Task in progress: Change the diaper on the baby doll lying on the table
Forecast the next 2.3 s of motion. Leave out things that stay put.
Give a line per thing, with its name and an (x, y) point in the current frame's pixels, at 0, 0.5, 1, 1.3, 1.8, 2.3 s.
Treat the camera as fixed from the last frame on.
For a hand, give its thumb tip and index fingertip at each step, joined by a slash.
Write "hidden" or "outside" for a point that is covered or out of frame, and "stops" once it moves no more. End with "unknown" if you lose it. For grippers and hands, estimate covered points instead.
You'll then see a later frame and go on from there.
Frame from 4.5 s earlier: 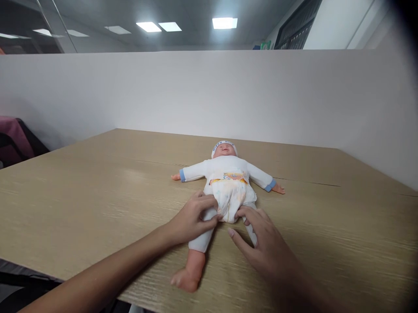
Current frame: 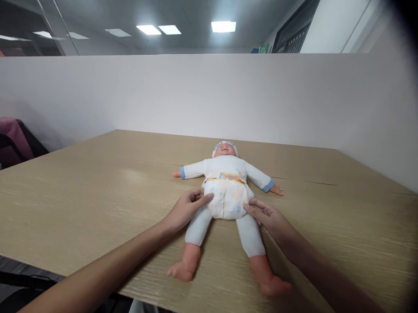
left hand: (216, 195)/(214, 201) (214, 193)/(211, 199) (210, 194)/(203, 198) (207, 190)/(211, 176) (212, 197)/(224, 178) (202, 184)/(216, 171)
right hand: (242, 204)/(241, 208) (245, 208)/(241, 204) (254, 199)/(253, 205) (252, 198)/(249, 178) (247, 200)/(238, 179) (247, 206)/(239, 179)

